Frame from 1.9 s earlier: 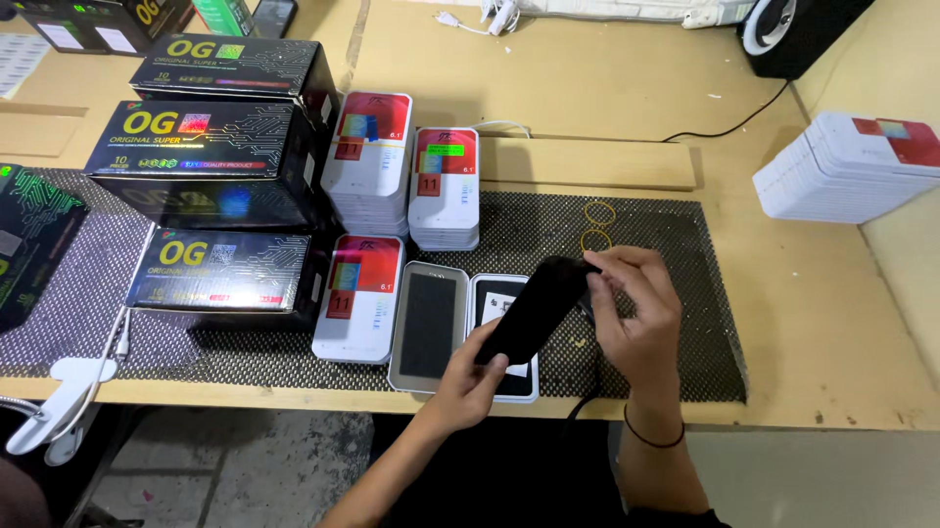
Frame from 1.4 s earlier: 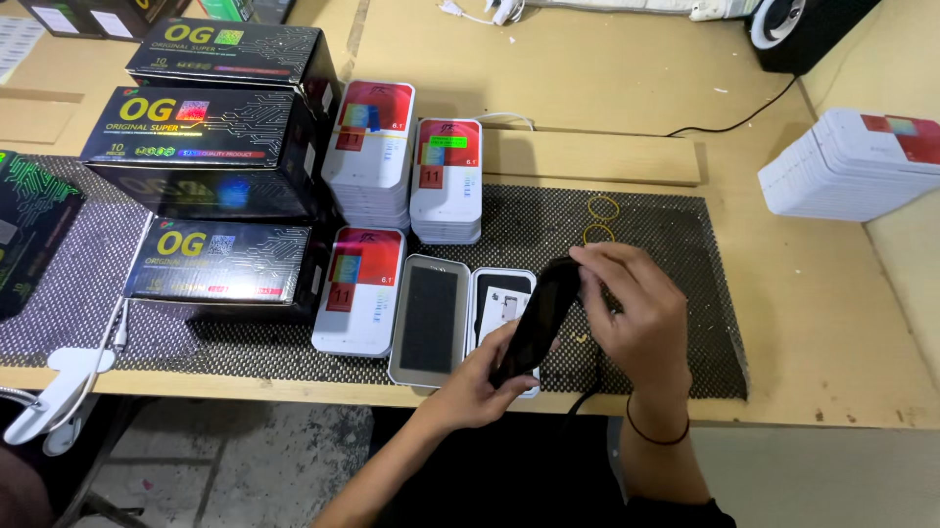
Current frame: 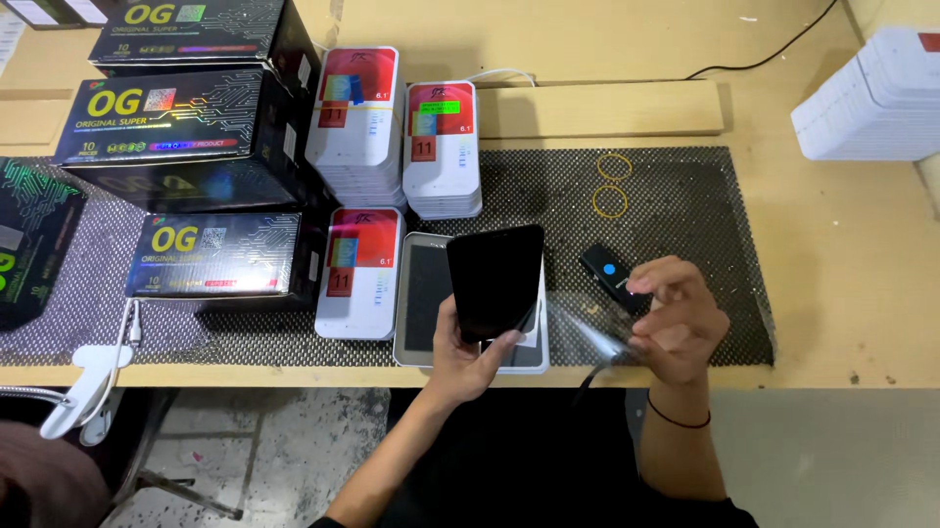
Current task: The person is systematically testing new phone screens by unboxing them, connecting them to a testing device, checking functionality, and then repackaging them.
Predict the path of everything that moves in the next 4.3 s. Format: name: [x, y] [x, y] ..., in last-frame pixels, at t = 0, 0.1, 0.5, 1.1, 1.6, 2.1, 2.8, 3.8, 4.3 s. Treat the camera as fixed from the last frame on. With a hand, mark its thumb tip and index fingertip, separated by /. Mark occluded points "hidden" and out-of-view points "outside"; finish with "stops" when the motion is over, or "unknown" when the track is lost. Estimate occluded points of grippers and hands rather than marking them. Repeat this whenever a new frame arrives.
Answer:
phone screen with blue backing: [496, 282] [502, 284] [511, 278] [486, 246] [502, 259] [524, 263] [484, 252] [545, 297] [550, 342]
left hand: [505, 335]/[472, 292] [508, 339]/[476, 295] [512, 337]/[484, 291] [484, 311]/[464, 261] [496, 318]/[485, 267] [502, 322]/[494, 274] [472, 298]/[461, 265] [518, 332]/[528, 300] [500, 332]/[523, 316]
right hand: [629, 337]/[634, 329] [632, 338]/[637, 332] [630, 331]/[637, 325] [475, 418]/[479, 407] [441, 437]/[446, 424] [553, 336]/[566, 329] [579, 283]/[574, 283] [621, 269]/[609, 260] [591, 340]/[603, 344]

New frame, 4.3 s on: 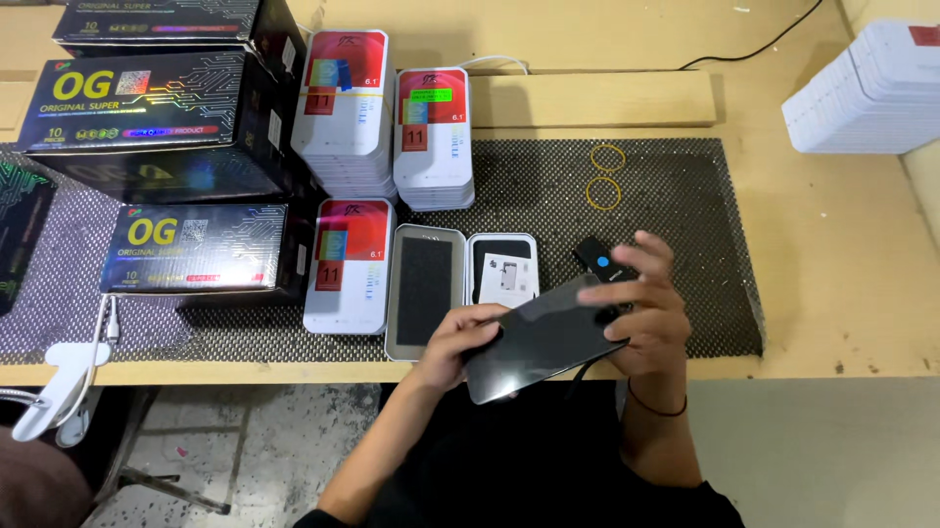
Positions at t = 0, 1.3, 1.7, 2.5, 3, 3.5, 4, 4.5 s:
phone screen with blue backing: [543, 337] [484, 260] [469, 256] [457, 248] [455, 249] [481, 262] [514, 286] [531, 284]
black handheld scanner with blue button: [605, 265] [601, 264] [604, 258] [598, 315] [596, 319] [612, 260] [608, 270] [608, 270]
left hand: [492, 327]/[515, 310] [494, 298]/[473, 262] [481, 294]/[455, 260] [471, 287]/[443, 255] [469, 287]/[441, 255] [483, 297]/[460, 264] [475, 318]/[491, 274] [458, 335]/[461, 274]
right hand: [585, 336]/[597, 339] [580, 290]/[592, 255] [588, 262]/[588, 243] [578, 318]/[591, 308] [576, 325]/[588, 313] [602, 266]/[609, 247] [557, 293]/[553, 249] [564, 278]/[551, 268]

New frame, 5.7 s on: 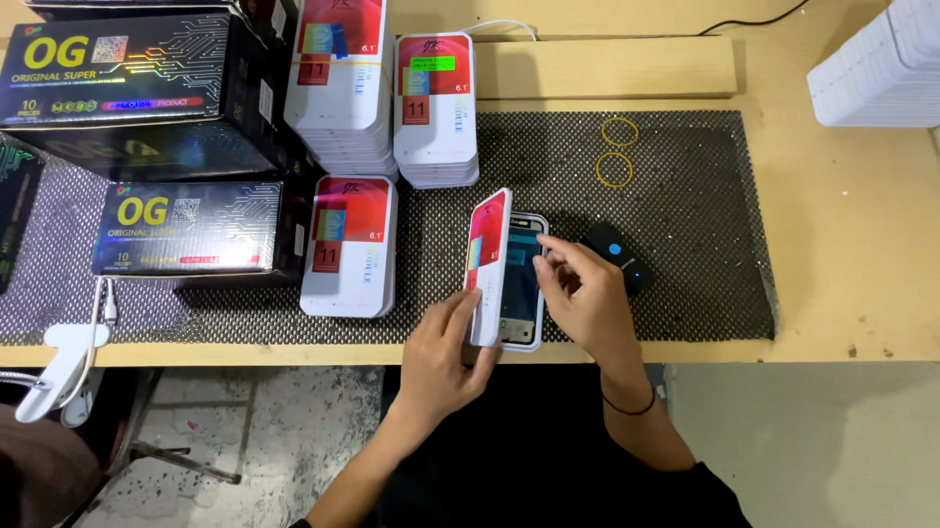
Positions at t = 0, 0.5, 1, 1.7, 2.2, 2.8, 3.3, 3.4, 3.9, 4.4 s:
white and red screen case: [502, 274] [496, 277] [503, 276] [507, 276] [506, 278] [385, 265] [343, 243] stops
white and red screen case with green sticker: [435, 98] [435, 98] [435, 98] [435, 98] [435, 98] [435, 98] [435, 98] [435, 98] [429, 110] [445, 143]
left hand: [495, 338]/[477, 293] [461, 321]/[457, 285] [515, 346]/[500, 298] [527, 334]/[499, 283] [564, 363]/[499, 285] [420, 332]/[361, 284] [375, 295]/[328, 256] [379, 288]/[340, 249] [447, 187]/[438, 127] [451, 196]/[449, 144]
right hand: [536, 261]/[534, 239] [502, 297]/[497, 259] [545, 253]/[542, 215] [515, 276]/[536, 249] [526, 270]/[537, 247] [553, 261]/[538, 249] stops

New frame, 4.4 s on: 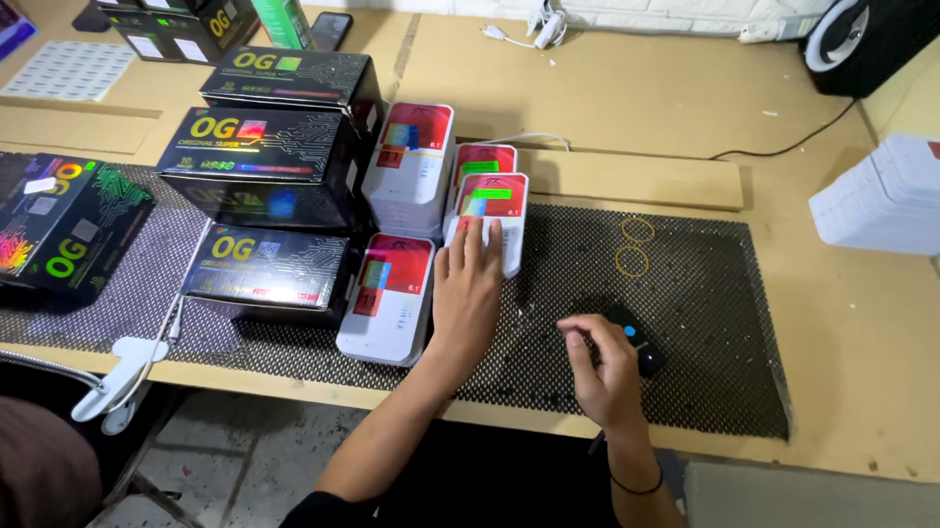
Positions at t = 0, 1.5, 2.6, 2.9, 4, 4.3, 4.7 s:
white and red screen case with green sticker: [488, 224] [535, 354] [501, 350] stops
left hand: [490, 266]/[494, 224] [581, 418]/[560, 348] [469, 370]/[434, 348] [534, 403]/[517, 351] [558, 450]/[523, 338] [557, 444]/[519, 336] [553, 446]/[511, 331]
right hand: [574, 331]/[559, 324] [557, 347]/[579, 294] [550, 338]/[569, 303] [538, 335]/[558, 294] [550, 323]/[555, 310] [553, 320]/[559, 311] [546, 325]/[567, 300]

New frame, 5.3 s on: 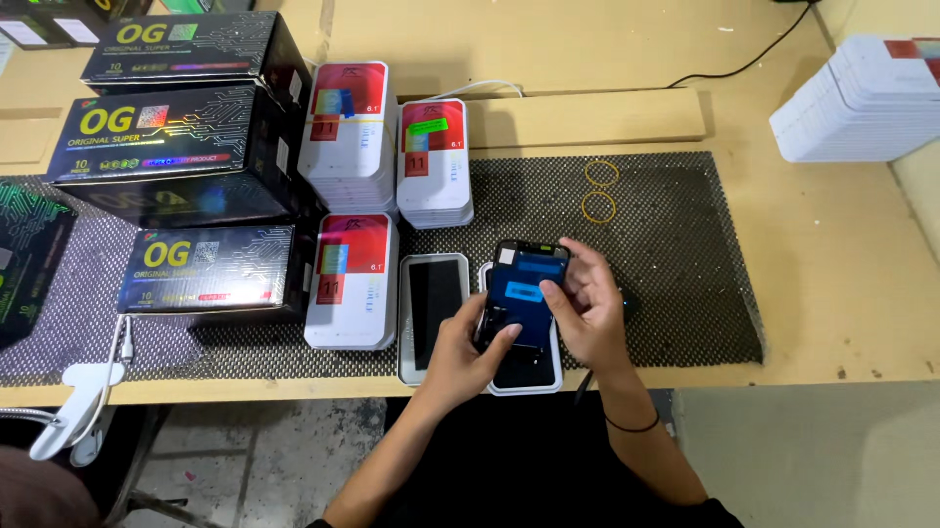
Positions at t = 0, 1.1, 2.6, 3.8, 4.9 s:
phone screen with blue backing: [521, 301] [591, 256] [522, 283] stops
white instruction leaflet: hidden [508, 306] [520, 354] stops
left hand: [521, 331]/[507, 288] [513, 320]/[489, 272] [491, 311]/[490, 301] [475, 312]/[495, 328] [497, 323]/[502, 330]
right hand: [543, 280]/[558, 237] [608, 259]/[606, 242] [534, 291]/[529, 272] [540, 291]/[528, 274] [508, 328]/[536, 270]

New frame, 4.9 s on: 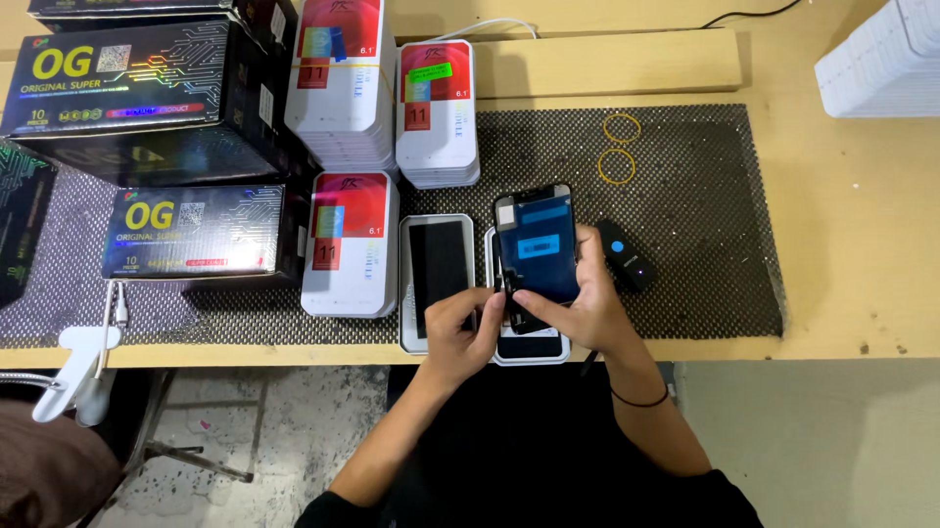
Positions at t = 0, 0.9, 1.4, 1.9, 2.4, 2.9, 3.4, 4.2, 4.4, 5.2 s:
phone screen with blue backing: [538, 257] [529, 261] [520, 259] [556, 254] [508, 263] [528, 261] [525, 273] [479, 246] [490, 255] [493, 251]
left hand: [504, 294]/[510, 301] [505, 297]/[516, 294] [491, 287]/[499, 291] [563, 342]/[537, 282] [479, 295]/[491, 273] [499, 309]/[502, 274] [520, 322]/[509, 293] [499, 313]/[464, 281] stops
right hand: [516, 299]/[548, 237] [518, 300]/[543, 243] [532, 293]/[538, 243] [539, 295]/[558, 236] [583, 264]/[574, 224] [593, 209]/[586, 185] [578, 222]/[575, 213] [636, 289]/[637, 286] [642, 294]/[640, 290] [634, 298]/[636, 292]

